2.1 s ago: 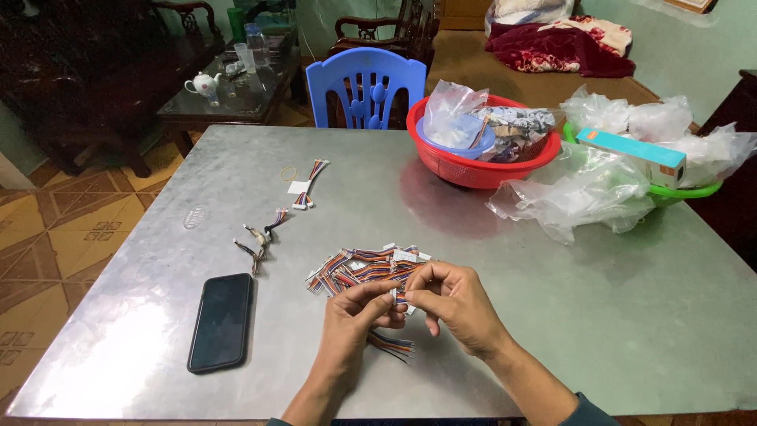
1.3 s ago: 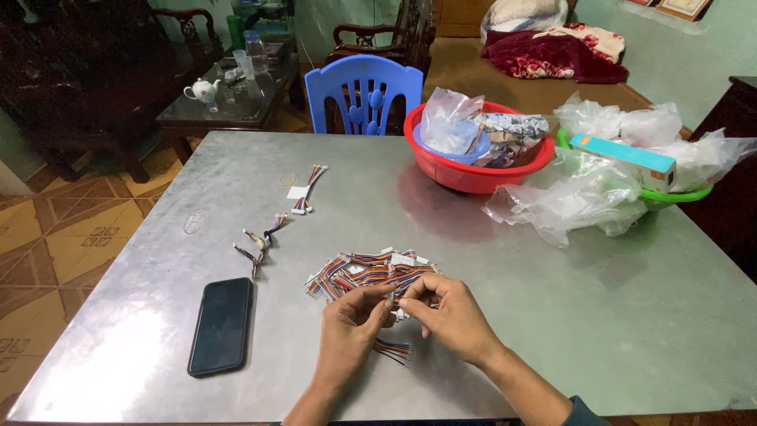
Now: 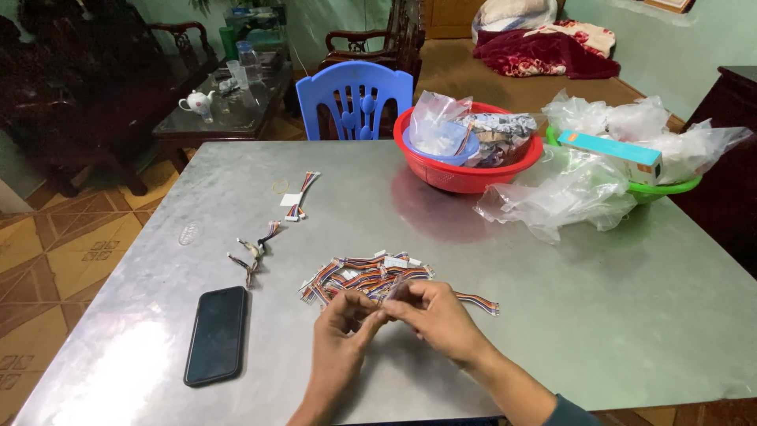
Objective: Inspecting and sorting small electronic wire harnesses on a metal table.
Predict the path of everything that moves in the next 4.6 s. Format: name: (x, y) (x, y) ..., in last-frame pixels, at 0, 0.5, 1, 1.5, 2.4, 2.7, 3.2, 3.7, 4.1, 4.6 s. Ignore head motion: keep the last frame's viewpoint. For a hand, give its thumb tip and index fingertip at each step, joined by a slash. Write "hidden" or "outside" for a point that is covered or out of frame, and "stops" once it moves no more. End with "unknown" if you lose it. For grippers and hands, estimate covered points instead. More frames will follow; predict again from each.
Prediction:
multicolored wire harness: (392, 296) (391, 296) (394, 296) (396, 300) (394, 335) (390, 323) (398, 302) (397, 293) stops
left hand: (384, 312)/(373, 310) (389, 311)/(392, 315) (395, 319)/(400, 325) (401, 326)/(400, 325) (384, 310)/(387, 311) (391, 310)/(387, 314) (398, 316)/(401, 313) (391, 310)/(394, 312) (389, 306)/(393, 309) (385, 304)/(387, 310)
right hand: (385, 304)/(389, 309) (395, 286)/(393, 294) (386, 314)/(396, 318) (389, 306)/(408, 312) (376, 322)/(397, 328) (380, 310)/(403, 319) (397, 288)/(399, 284) (389, 301)/(407, 311) (389, 299)/(404, 310) (391, 299)/(410, 309)

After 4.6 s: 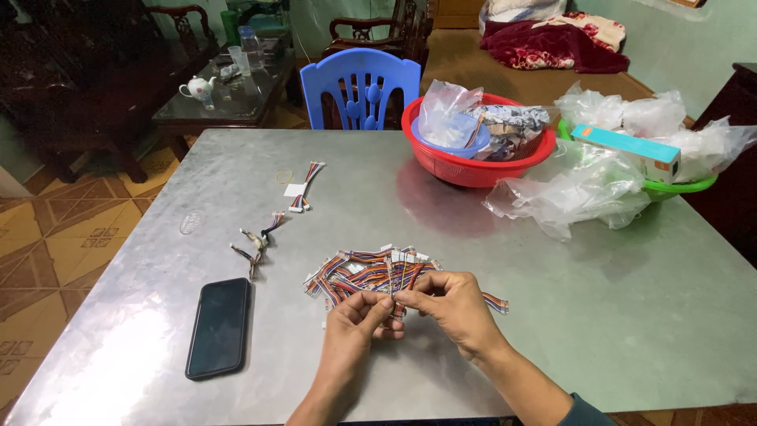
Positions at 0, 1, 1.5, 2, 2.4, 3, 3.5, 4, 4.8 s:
multicolored wire harness: (400, 291) (438, 270) (433, 267) (425, 277) (420, 289) (420, 291) (417, 292) (416, 293) (410, 294)
small white connector housing: hidden (392, 318) (382, 320) (380, 292) stops
left hand: (390, 300)/(392, 306) (391, 329)/(392, 316) (389, 321)/(383, 318) (385, 299)/(385, 286) (385, 297)/(381, 286) (382, 298)/(387, 278) (385, 300)/(389, 277) (387, 302)/(391, 279) (389, 300)/(386, 287)
right hand: (397, 295)/(416, 306) (422, 268)/(419, 267) (417, 273)/(421, 279) (410, 283)/(410, 288) (399, 297)/(398, 297) (400, 305)/(402, 305) (402, 306)/(405, 305) (400, 306)/(404, 306) (395, 308)/(398, 306)

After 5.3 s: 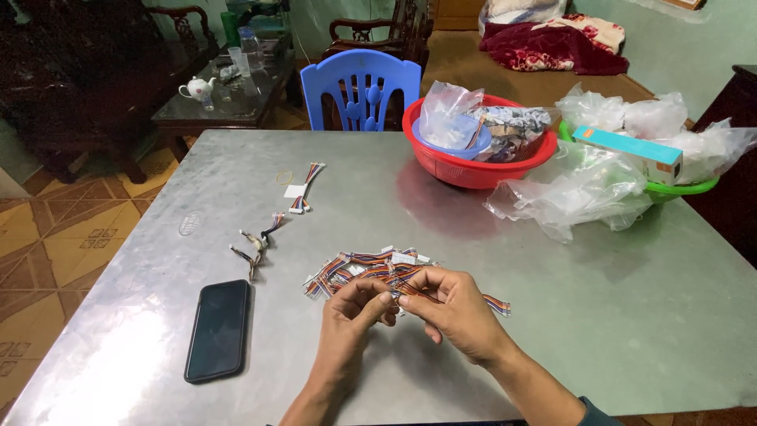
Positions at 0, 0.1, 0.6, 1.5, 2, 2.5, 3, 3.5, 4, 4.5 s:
left hand: (390, 296)/(389, 295) (391, 296)/(390, 297) (395, 306)/(395, 284) (394, 304)/(396, 282) (393, 302)/(394, 281) (393, 305)/(392, 288) (393, 298)/(393, 296) (394, 303)/(394, 285) stops
right hand: (399, 298)/(403, 304) (400, 299)/(404, 303) (409, 298)/(414, 299) (409, 300)/(418, 305) (401, 297)/(405, 304) (402, 300)/(409, 303) (401, 303)/(406, 303) (408, 299)/(412, 300) (409, 300)/(420, 302) (406, 298)/(413, 303)

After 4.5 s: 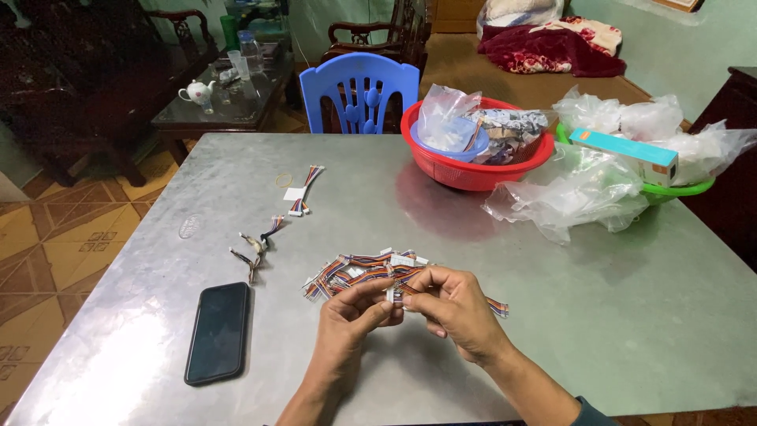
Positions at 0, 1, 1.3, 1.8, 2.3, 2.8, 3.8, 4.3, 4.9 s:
left hand: (392, 304)/(393, 282) (392, 301)/(392, 295) (390, 298)/(391, 299) (395, 308)/(395, 289) (395, 306)/(396, 284) (392, 304)/(394, 283) (391, 298)/(392, 299) (398, 308)/(395, 288) (397, 307)/(397, 286)

